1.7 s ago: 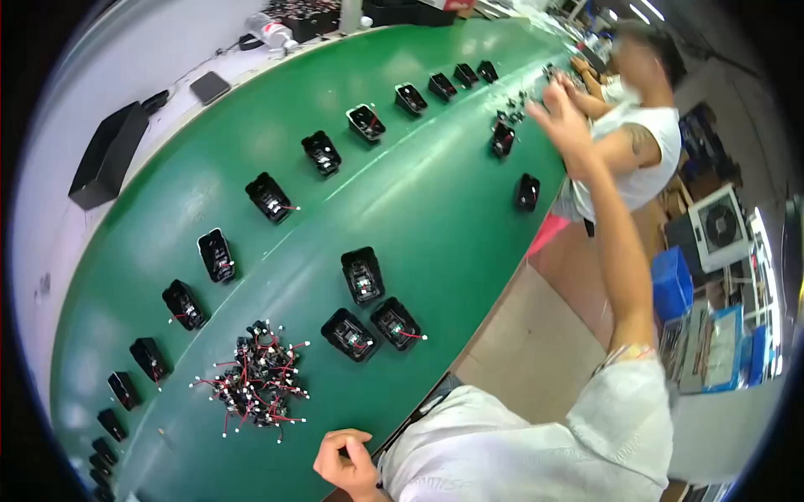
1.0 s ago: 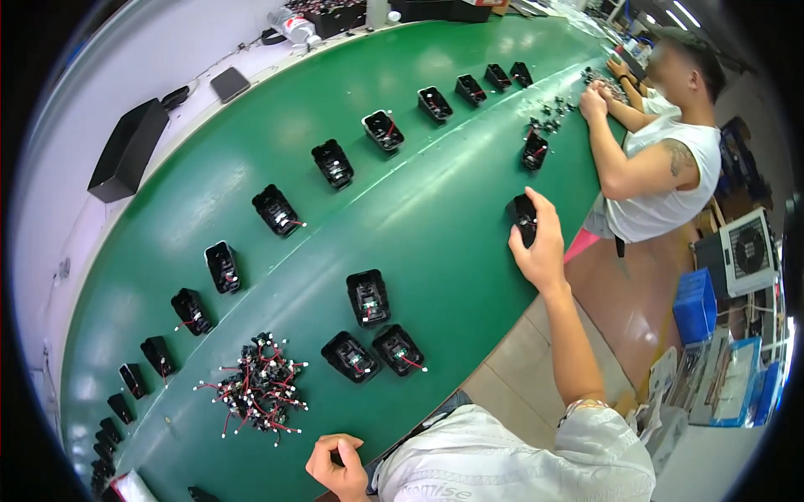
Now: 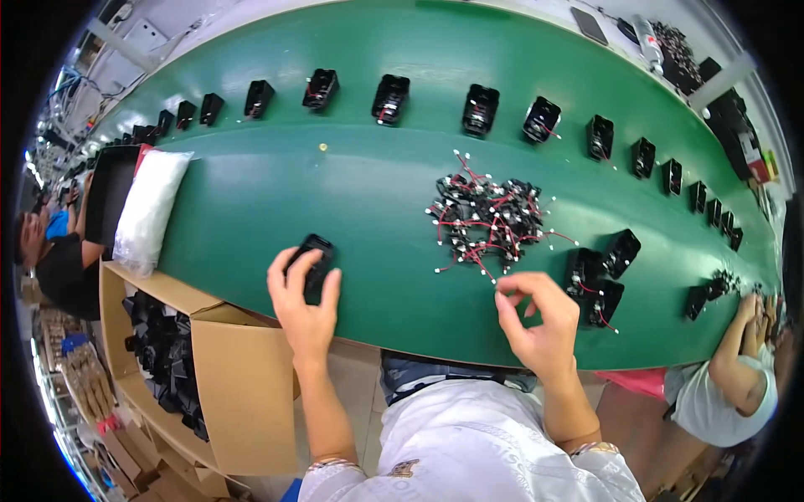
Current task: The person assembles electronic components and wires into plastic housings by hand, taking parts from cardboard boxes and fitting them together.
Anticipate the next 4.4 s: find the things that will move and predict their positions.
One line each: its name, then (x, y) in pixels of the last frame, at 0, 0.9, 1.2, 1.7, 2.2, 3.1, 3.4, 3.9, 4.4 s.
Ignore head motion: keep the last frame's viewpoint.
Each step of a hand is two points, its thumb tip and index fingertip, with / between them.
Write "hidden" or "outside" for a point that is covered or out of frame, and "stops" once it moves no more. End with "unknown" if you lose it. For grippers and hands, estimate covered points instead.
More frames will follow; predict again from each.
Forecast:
black plastic housing: (312, 266) (413, 258) (413, 258) (413, 258) (373, 295) (470, 353) (471, 351) (476, 356) (484, 355)
small circuit component with red wire: hidden (502, 286) (508, 292) (522, 298) (520, 300) (483, 364) (479, 370) (471, 372) hidden
small circuit component with red wire: hidden hidden (484, 290) (469, 276) stops
left hand: (333, 274)/(315, 255) (485, 299)/(483, 276) (480, 301)/(478, 283) (411, 291)/(409, 264) (336, 297)/(344, 263) (445, 325)/(470, 315) (445, 322)/(471, 313) (467, 312)/(486, 322) (478, 311)/(491, 318)
right hand: (502, 296)/(506, 284) (523, 296)/(535, 268) (517, 300)/(522, 291) (528, 303)/(530, 293) (528, 306)/(530, 296) (492, 368)/(491, 364) (479, 376)/(493, 365) (470, 377)/(480, 364) (477, 384)/(480, 355)

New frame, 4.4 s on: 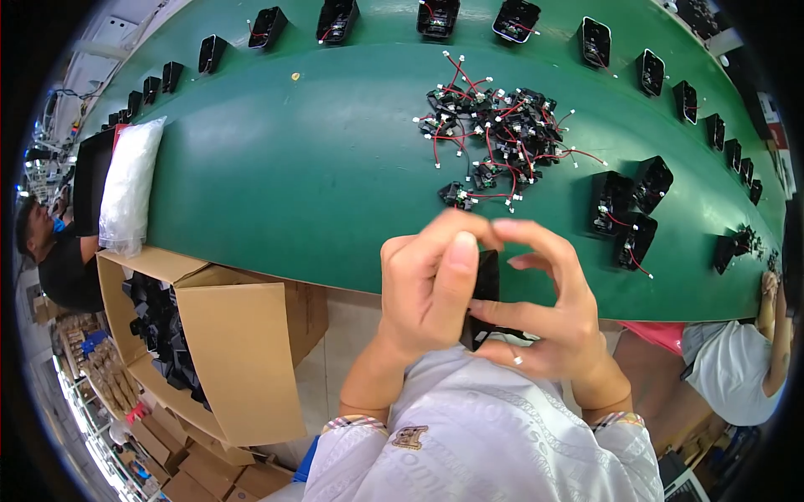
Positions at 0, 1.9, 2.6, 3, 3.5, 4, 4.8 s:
black plastic housing: (482, 299) (678, 217) stops
small circuit component with red wire: (454, 195) (454, 195) (449, 199) (467, 197) (564, 221) (524, 253) (514, 245)
left hand: (466, 239)/(488, 250) (202, 260)/(191, 258) (198, 300)/(186, 284) (195, 290)/(182, 273) (190, 290)/(176, 274) (182, 289)/(171, 276) (194, 299)/(187, 282)
right hand: (476, 336)/(477, 299) (670, 250)/(682, 220) (469, 226)/(453, 188) (500, 217)/(474, 190) (571, 238)/(569, 204) (535, 269)/(526, 241) (520, 260)/(516, 232)

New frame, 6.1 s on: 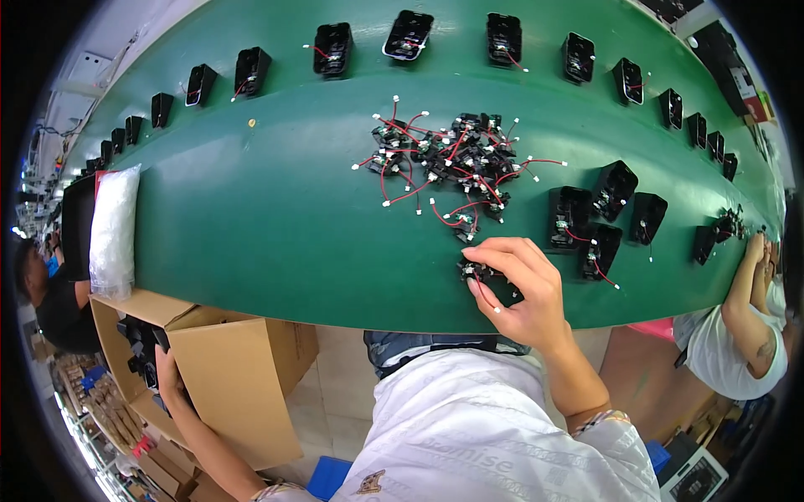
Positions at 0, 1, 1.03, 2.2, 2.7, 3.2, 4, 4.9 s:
small circuit component with red wire: (472, 269) (476, 269) (475, 269) (478, 280) (489, 274) (493, 275) (490, 279) (488, 283)
left hand: (179, 344)/(171, 324) (166, 357)/(164, 343) (166, 358)/(163, 342) (159, 313)/(123, 299) (192, 341)/(160, 328) (179, 316)/(159, 311) (154, 331)/(146, 332) (231, 234)/(205, 216)
right hand: (480, 281)/(474, 252) (480, 284)/(474, 258) (480, 285)/(474, 258) (488, 280)/(485, 251) (494, 269)/(489, 242) (497, 267)/(493, 240) (490, 276)/(487, 247) (490, 279)/(488, 252)

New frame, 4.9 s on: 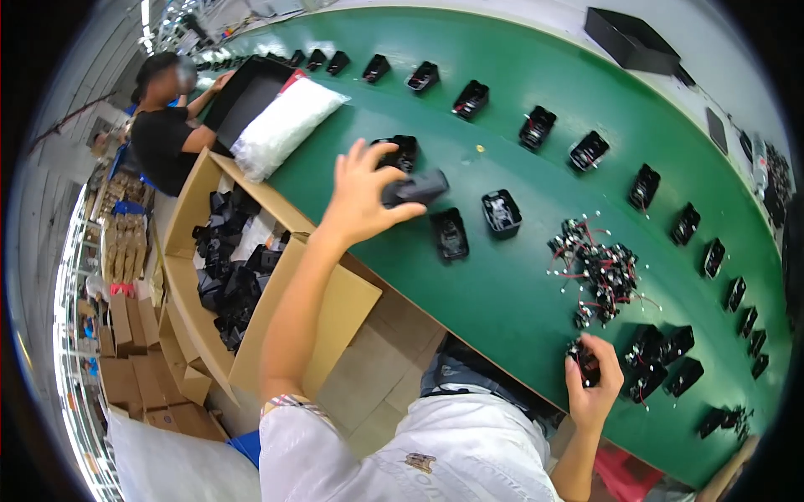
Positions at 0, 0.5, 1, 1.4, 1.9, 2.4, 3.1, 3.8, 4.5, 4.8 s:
black plastic housing: (418, 188) (489, 312) (550, 353) (562, 349) (569, 344) (567, 351) (574, 357) (591, 373) (578, 378) (577, 380)
small circuit component with red wire: hidden (581, 354) (588, 372) (581, 376) (575, 369) (557, 368) (567, 359) hidden hidden hidden
small circuit component with red wire: (580, 356) (571, 321) stops
left hand: (412, 211)/(398, 182) (462, 291)/(485, 304) (534, 331)/(556, 359) (554, 313)/(569, 340) (577, 302)/(578, 333) (578, 318)/(570, 332) (572, 325)/(588, 323) (588, 378)/(549, 365) (590, 345)/(586, 348) (584, 343)/(583, 352)
right hand: (571, 360)/(583, 340) (565, 355)/(595, 332) (584, 378)/(595, 365) (580, 382)/(590, 374) (574, 376)/(585, 374) (561, 377)/(573, 372) (548, 391)/(569, 367) (596, 416)/(582, 382) (593, 400)/(555, 371) (593, 404)/(552, 367)

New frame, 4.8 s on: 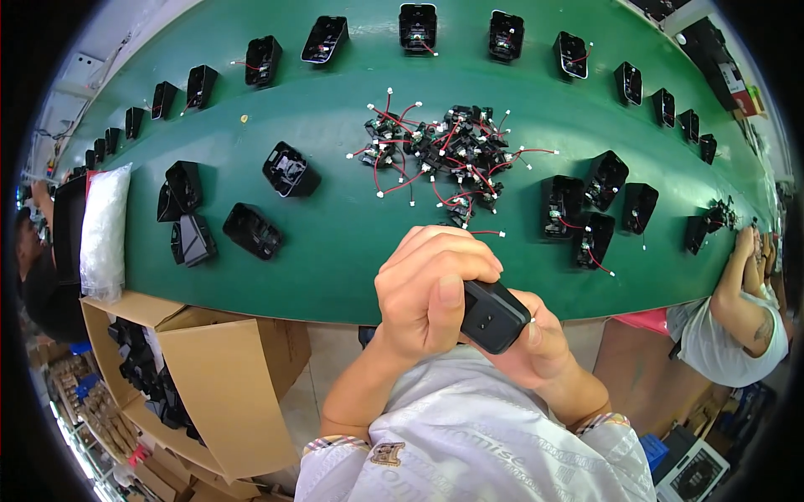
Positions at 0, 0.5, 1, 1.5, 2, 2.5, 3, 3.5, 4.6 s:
black plastic housing: (253, 231) (253, 231) (253, 231) (281, 227) (318, 241) (339, 267) (339, 267) (339, 267) (428, 316)
black plastic housing: (492, 315) (662, 257) (663, 238) (664, 231) stops
small circuit component with red wire: (446, 237) (446, 237) (446, 237) (446, 237) (446, 247) (457, 258) (481, 255) (468, 326) (436, 332)
left hand: (459, 281)/(482, 272) (254, 269)/(230, 247) (255, 253)/(222, 230) (300, 262)/(264, 243) (343, 261)/(293, 215) (431, 281)/(410, 245) (470, 281)/(457, 247) (466, 354)/(423, 289) (438, 354)/(427, 279)
right hand: (535, 328)/(462, 299) (630, 295)/(651, 269) (655, 261)/(669, 244) (514, 285)/(518, 279) (469, 251)/(473, 245) (482, 269)/(488, 258) (498, 270)/(505, 259) (481, 335)/(495, 316) (453, 347)/(454, 338)

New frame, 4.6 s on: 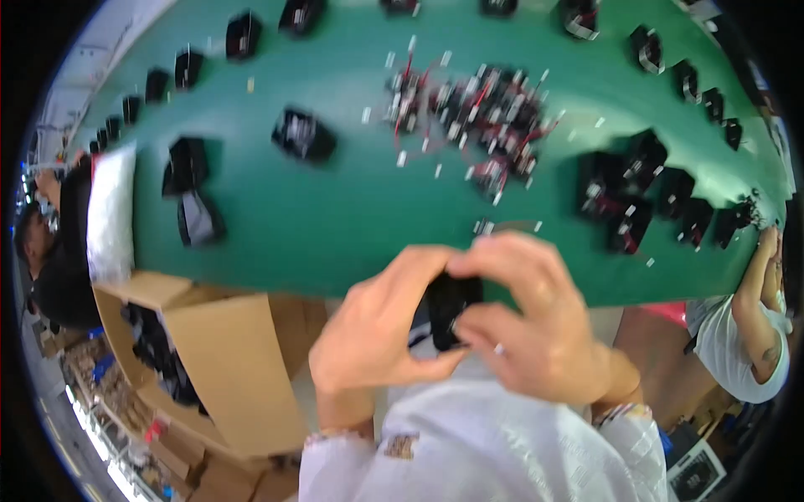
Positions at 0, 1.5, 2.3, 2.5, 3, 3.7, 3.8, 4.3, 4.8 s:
black plastic housing: (452, 309) (515, 290) (580, 284) (711, 246) (702, 241) stops
black housing with silver rim: (304, 136) (304, 136) (304, 136) (304, 136) (306, 155) (381, 209) (387, 223) (414, 240) (411, 225)
small circuit component with red wire: (484, 230) (484, 230) (484, 230) (484, 230) (484, 230) (484, 230) (484, 230) (479, 251) (493, 286)
left hand: (459, 346)/(451, 267) (522, 366)/(483, 223) (562, 283)/(548, 240) (335, 203)/(302, 164) (310, 182)/(282, 140) (376, 241)/(370, 209) (400, 258)/(380, 223) (437, 267)/(405, 200) (500, 304)/(487, 263)
right hand: (475, 339)/(477, 330) (517, 346)/(525, 312) (593, 333)/(586, 297) (687, 279)/(706, 267) (693, 265)/(705, 250) (496, 309)/(495, 303) (491, 290)/(489, 282) (494, 255)/(498, 246) (500, 289)/(509, 280)

